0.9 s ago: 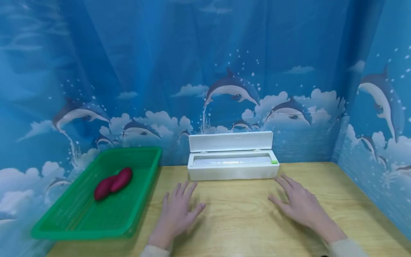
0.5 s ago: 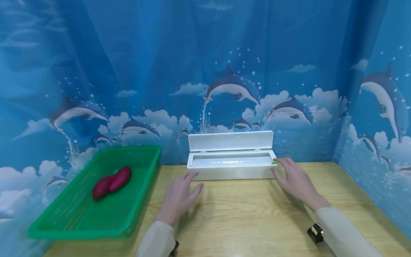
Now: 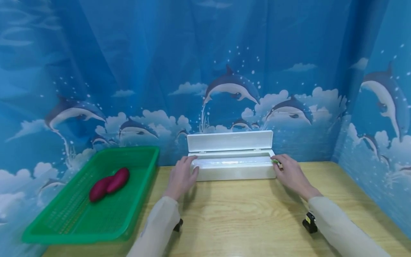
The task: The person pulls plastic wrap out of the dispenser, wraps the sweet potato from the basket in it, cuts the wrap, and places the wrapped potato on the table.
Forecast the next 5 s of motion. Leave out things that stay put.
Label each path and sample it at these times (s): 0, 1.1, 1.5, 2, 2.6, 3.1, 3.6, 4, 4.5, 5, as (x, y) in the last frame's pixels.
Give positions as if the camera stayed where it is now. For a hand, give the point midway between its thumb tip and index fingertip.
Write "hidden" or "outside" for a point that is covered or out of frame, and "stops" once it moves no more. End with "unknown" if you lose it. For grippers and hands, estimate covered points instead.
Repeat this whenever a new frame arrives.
clear plastic wrap sheet: (232, 162) (232, 159) (232, 158) (232, 158) (231, 158) (231, 157) (231, 156) (230, 155) (231, 153) (231, 151)
left hand: (198, 162) (198, 156) (198, 155) (197, 156) (197, 155) (197, 156) (197, 152) (196, 149) (196, 144) (194, 139)
right hand: (272, 161) (267, 160) (264, 156) (264, 158) (261, 157) (263, 154) (264, 148) (264, 147) (265, 142) (266, 137)

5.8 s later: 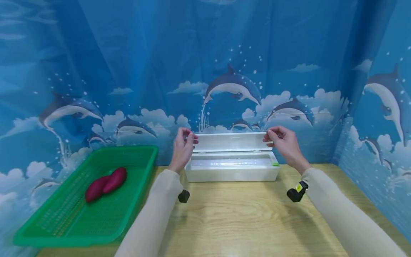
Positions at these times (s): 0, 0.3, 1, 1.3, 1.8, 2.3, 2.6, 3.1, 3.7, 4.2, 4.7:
clear plastic wrap sheet: (231, 149) (231, 147) (231, 145) (231, 144) (232, 141) (231, 139) (231, 137) (231, 134) (231, 133) (232, 141) (232, 156)
left hand: (192, 132) (191, 130) (190, 125) (190, 123) (189, 120) (187, 116) (187, 114) (185, 110) (183, 109) (181, 121) (181, 140)
right hand: (268, 130) (269, 128) (269, 122) (270, 120) (271, 117) (272, 112) (273, 108) (274, 104) (276, 102) (281, 117) (285, 141)

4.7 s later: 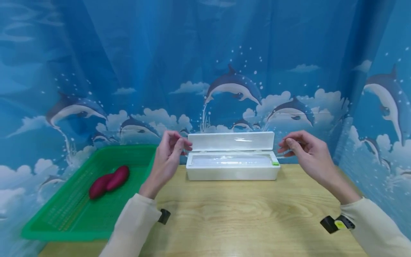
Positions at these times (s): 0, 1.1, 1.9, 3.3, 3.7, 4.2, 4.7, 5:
clear plastic wrap sheet: (232, 154) (234, 180) (235, 199) stops
left hand: (183, 139) (187, 183) (201, 219) (199, 190) (183, 175) (163, 168) (148, 163) (136, 163)
right hand: (285, 141) (285, 187) (277, 217) (272, 204) (272, 211) stops

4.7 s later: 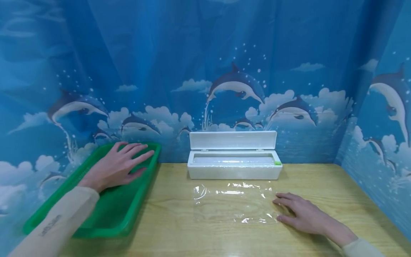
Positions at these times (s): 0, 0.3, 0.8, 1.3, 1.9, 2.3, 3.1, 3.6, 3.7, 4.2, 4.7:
purple sweet potato: (121, 175) (121, 175) (121, 175) (121, 175) (123, 173) (124, 173) (126, 172) (125, 158) (125, 157) (135, 152) (158, 158)
left hand: (149, 162) (137, 161) (127, 166) (128, 171) (126, 175) (127, 174) (131, 172) (130, 162) (130, 160) (140, 154) (162, 163)

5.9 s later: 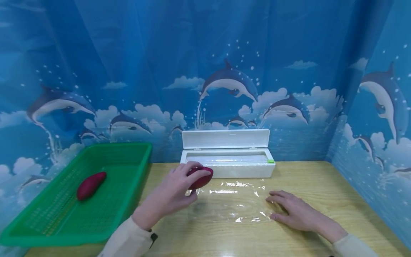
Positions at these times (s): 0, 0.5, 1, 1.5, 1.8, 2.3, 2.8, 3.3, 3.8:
purple sweet potato: (199, 178) (213, 186) (226, 190) (233, 194) (231, 194) stops
clear plastic wrap sheet: (228, 198) (228, 198) (228, 198) (228, 198) (228, 198) (228, 198) (230, 198) (231, 195) (229, 190)
left hand: (203, 186) (218, 191) (231, 194) (238, 197) (235, 196) (205, 217) (192, 221) (192, 209) (193, 200)
right hand: (268, 208) (268, 207) (268, 207) (268, 207) (270, 205) (275, 221) (277, 216) (271, 217) (270, 200)

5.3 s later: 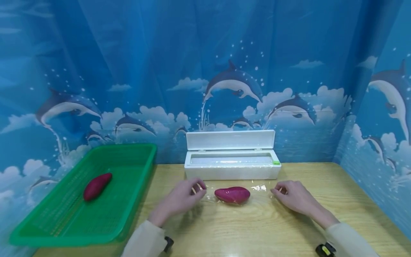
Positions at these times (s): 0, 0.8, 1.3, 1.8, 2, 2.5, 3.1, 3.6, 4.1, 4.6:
purple sweet potato: (232, 195) (233, 191) (234, 188) (233, 185) (233, 183) (231, 182) (238, 185) stops
clear plastic wrap sheet: (236, 190) (238, 189) (236, 187) (234, 184) (233, 182) (233, 182) (244, 185) stops
left hand: (206, 192) (231, 198) (231, 190) (226, 186) (226, 185) (225, 184) (239, 164) (253, 156) (265, 157) (272, 161)
right hand: (272, 194) (275, 187) (249, 190) (239, 186) (239, 183) (246, 181) (274, 160) (271, 162) stops

